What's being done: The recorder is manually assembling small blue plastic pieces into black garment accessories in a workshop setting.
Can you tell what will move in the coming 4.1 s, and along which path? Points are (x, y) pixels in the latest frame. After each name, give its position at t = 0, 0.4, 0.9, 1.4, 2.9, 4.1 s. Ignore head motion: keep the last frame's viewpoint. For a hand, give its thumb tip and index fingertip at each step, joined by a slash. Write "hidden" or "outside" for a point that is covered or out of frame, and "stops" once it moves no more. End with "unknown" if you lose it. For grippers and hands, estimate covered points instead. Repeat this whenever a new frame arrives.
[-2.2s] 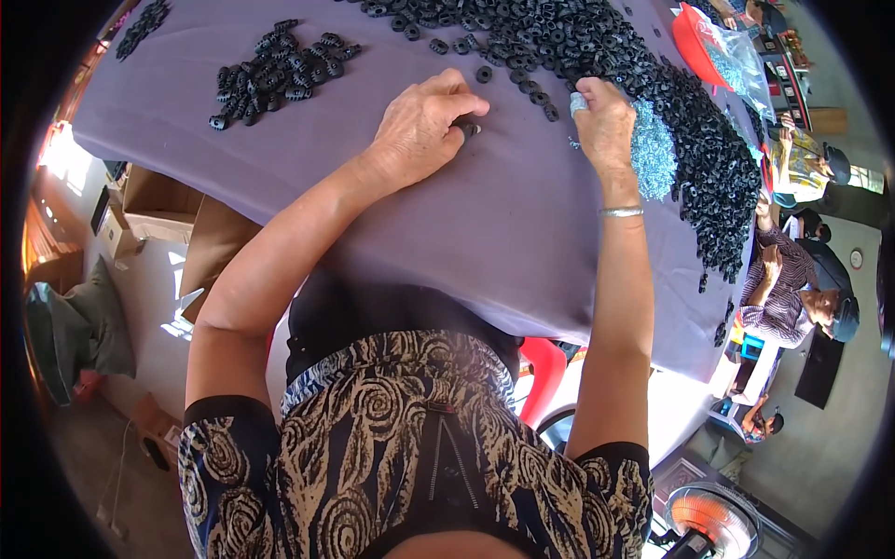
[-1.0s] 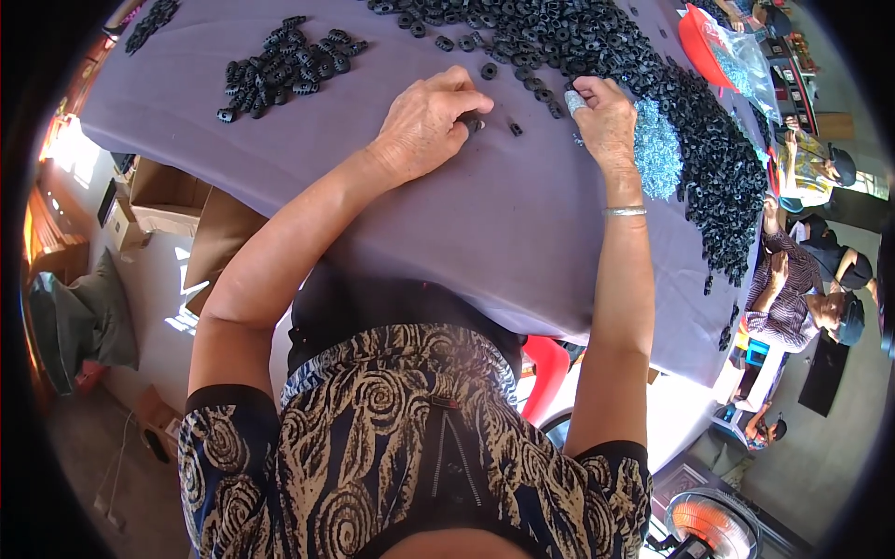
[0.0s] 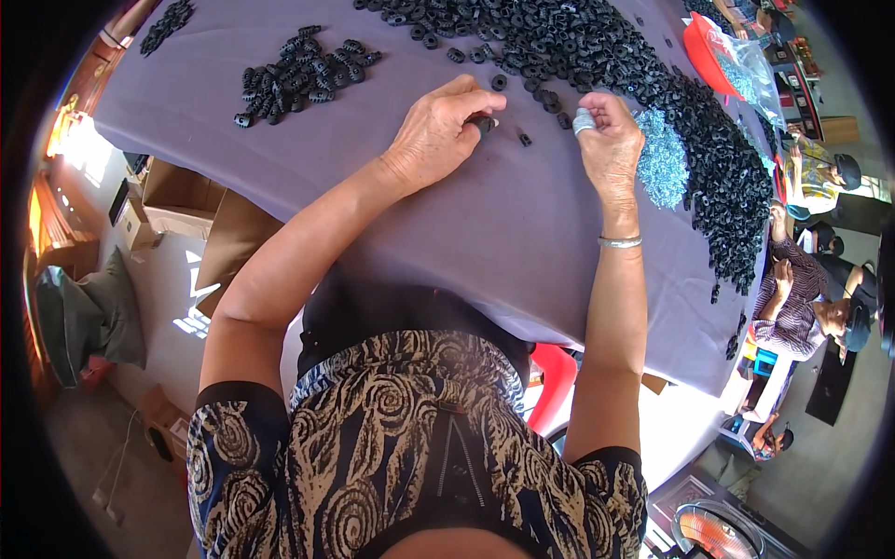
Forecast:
black oval plastic cord-lock shell: hidden (542, 95) (513, 119) (497, 115) (497, 122) (509, 119)
tiny light blue spring: hidden hidden hidden (584, 149) (584, 149) (528, 126)
left hand: (460, 123)/(500, 105) (461, 122)/(496, 104) (489, 131)/(517, 105) (474, 119)/(501, 112) (466, 126)/(500, 112) (489, 122)/(511, 113)
right hand: (578, 114)/(582, 103) (550, 105)/(556, 89) (522, 135)/(527, 126) (600, 126)/(603, 117) (589, 135)/(585, 129) (541, 121)/(540, 114)

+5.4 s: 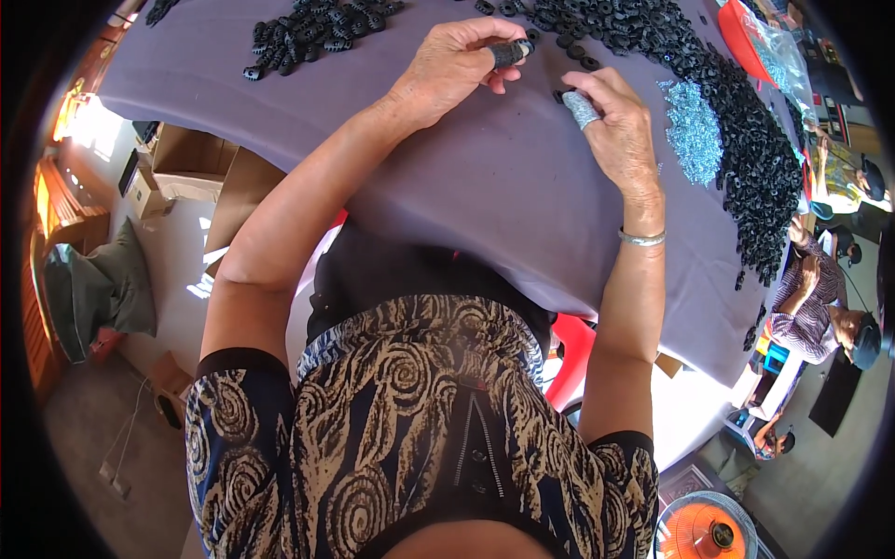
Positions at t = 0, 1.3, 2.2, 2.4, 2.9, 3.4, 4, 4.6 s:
black oval plastic cord-lock shell: (526, 46) (542, 80) (534, 78) (532, 79) (539, 75) (543, 73) (552, 79) (558, 82)
small black plastic plunger: (559, 96) (552, 82) (540, 78) (543, 77) (550, 74) (548, 72) (562, 73) (562, 80)
left hand: (512, 53)/(529, 42) (527, 82)/(546, 75) (518, 86)/(538, 80) (505, 86)/(536, 77) (517, 81)/(545, 70) (528, 80)/(545, 73) (536, 85)/(554, 73) (538, 89)/(557, 73)
right hand: (575, 102)/(571, 85) (560, 86)/(556, 75) (554, 87)/(551, 71) (553, 79)/(548, 68) (565, 74)/(554, 58) (558, 77)/(556, 73) (584, 68)/(562, 94) (581, 62)/(559, 111)

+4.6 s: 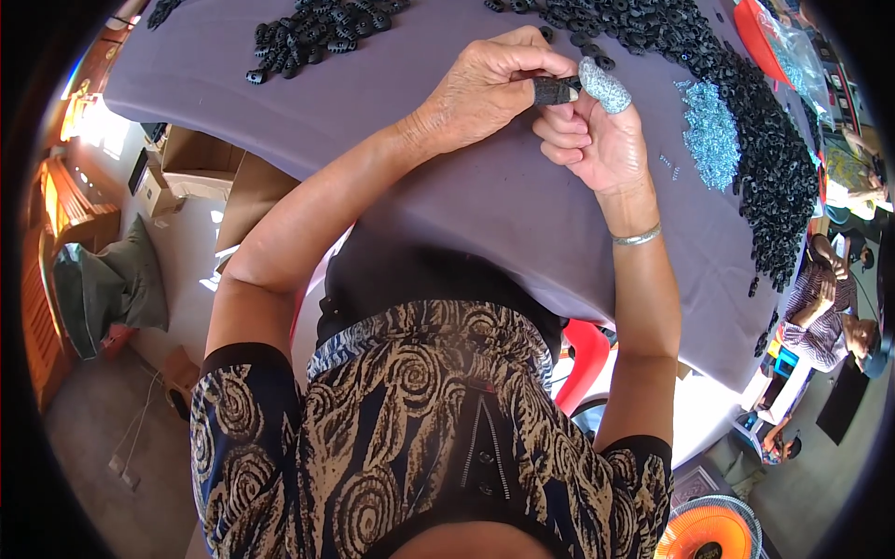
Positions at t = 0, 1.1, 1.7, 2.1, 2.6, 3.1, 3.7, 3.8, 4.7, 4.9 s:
black oval plastic cord-lock shell: (573, 84) (579, 83) (564, 87) (558, 87) (559, 91) (556, 94) (562, 72) (563, 70) (591, 87) (557, 52)
left hand: (553, 91)/(573, 75) (570, 82)/(576, 88) (535, 91)/(569, 84) (532, 91)/(567, 79) (525, 91)/(563, 83) (520, 90)/(562, 82) (553, 79)/(567, 66) (549, 76)/(563, 60) (579, 98)/(590, 77) (518, 52)/(550, 37)
right hand: (597, 64)/(574, 114) (607, 71)/(587, 98) (575, 96)/(582, 90) (576, 98)/(581, 91) (573, 102)/(579, 94) (572, 106)/(580, 99) (623, 68)/(575, 97) (625, 67)/(566, 101) (614, 76)/(586, 124) (577, 84)/(563, 127)

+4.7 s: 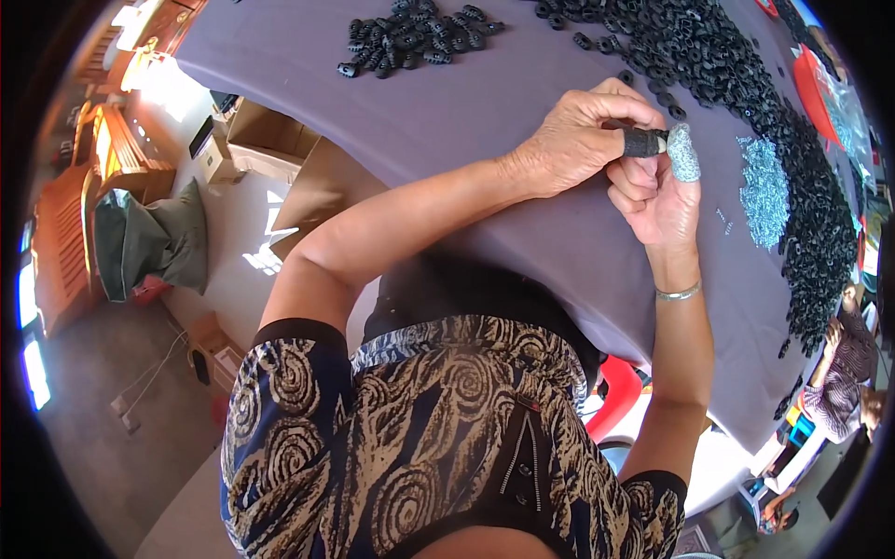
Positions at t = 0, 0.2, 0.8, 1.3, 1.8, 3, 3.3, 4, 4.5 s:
black oval plastic cord-lock shell: (664, 137) (638, 99) outside hidden hidden hidden hidden hidden hidden
black oval plastic cord-lock shell: hidden hidden (665, 144) (665, 144) (665, 146) (642, 120) (646, 122) (649, 131) (643, 119)
tiny light blue spring: hidden hidden (672, 153) (672, 153) (672, 153) (672, 153) (668, 145) (658, 123) hidden
left hand: (653, 146)/(665, 127) (603, 93)/(633, 84) outside (560, 106)/(602, 112) (592, 113)/(635, 100) (603, 123)/(648, 116) (613, 125)/(647, 115) (621, 132)/(649, 122) (605, 125)/(642, 111)
right hand: (686, 129)/(655, 172) (653, 133)/(635, 172) (597, 148)/(611, 168) (704, 144)/(700, 131) (665, 150)/(669, 140) (698, 141)/(700, 127) (677, 161)/(675, 155) (664, 128)/(666, 110) (643, 135)/(649, 107)

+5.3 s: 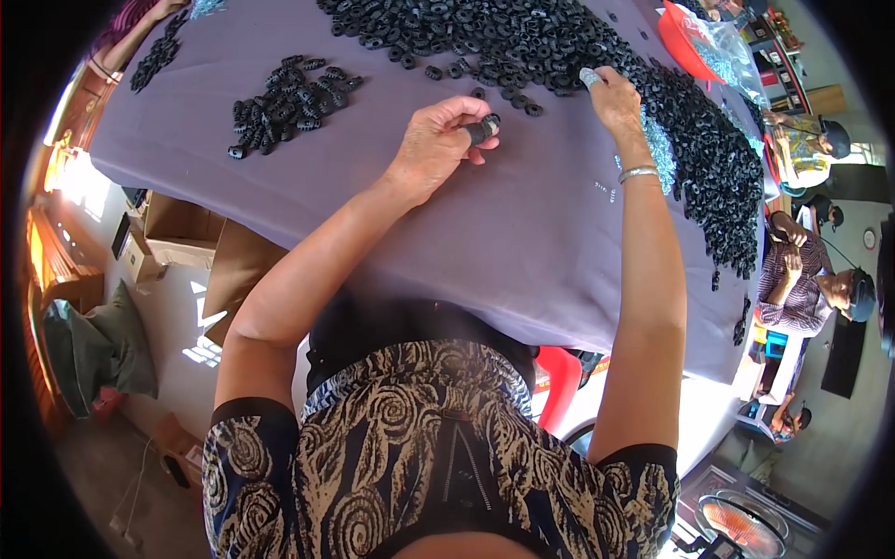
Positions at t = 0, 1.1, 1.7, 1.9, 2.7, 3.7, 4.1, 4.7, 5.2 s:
black oval plastic cord-lock shell: (492, 122) (487, 117) (493, 121) (489, 122) (502, 131) (507, 141) (509, 146) (506, 143) (504, 133)
small black plastic plunger: hidden (587, 181) (581, 175) (578, 167) (563, 132) (519, 137) (518, 142) (511, 141) (511, 131)
left hand: (489, 127)/(495, 116) (459, 136)/(489, 109) (464, 134)/(497, 112) (467, 132)/(494, 113) (474, 146)/(509, 123) (504, 143)/(513, 132) (503, 148)/(515, 138) (495, 152)/(509, 141) (478, 143)/(507, 131)
right hand: (586, 75)/(594, 73) (589, 114)/(579, 104) (577, 179)/(581, 168) (562, 163)/(565, 150) (571, 131)/(575, 125) (526, 137)/(520, 129) (528, 147)/(519, 134) (520, 143)/(513, 132) (526, 131)/(516, 116)

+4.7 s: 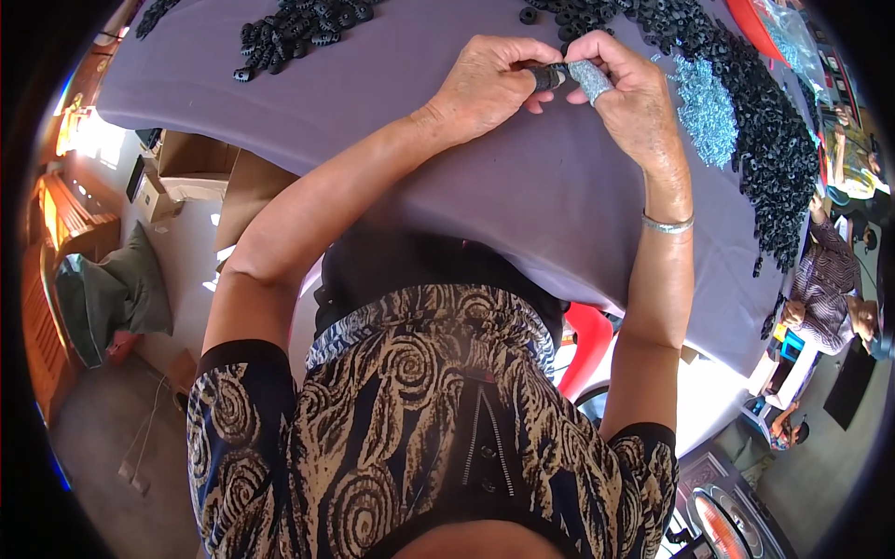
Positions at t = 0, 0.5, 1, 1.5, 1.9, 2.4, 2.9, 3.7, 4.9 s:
black oval plastic cord-lock shell: (561, 70) (559, 59) (560, 52) (563, 48) (577, 67) (580, 78) hidden hidden hidden
small black plastic plunger: (566, 68) (567, 58) (568, 48) (571, 44) hidden hidden hidden hidden hidden
left hand: (547, 78)/(564, 68) (528, 66)/(562, 58) (537, 64)/(565, 47) (542, 54)/(561, 42) (562, 79)/(572, 61) (571, 86)/(580, 68) (406, 7)/outside (481, 64)/(521, 58) (487, 72)/(531, 63)
right hand: (578, 72)/(570, 58) (585, 60)/(574, 42) (595, 39)/(568, 61) (616, 31)/(555, 82) (599, 51)/(575, 101) (606, 64)/(583, 111) (519, 86)/(523, 106) (647, 67)/(645, 79) (601, 89)/(600, 72)

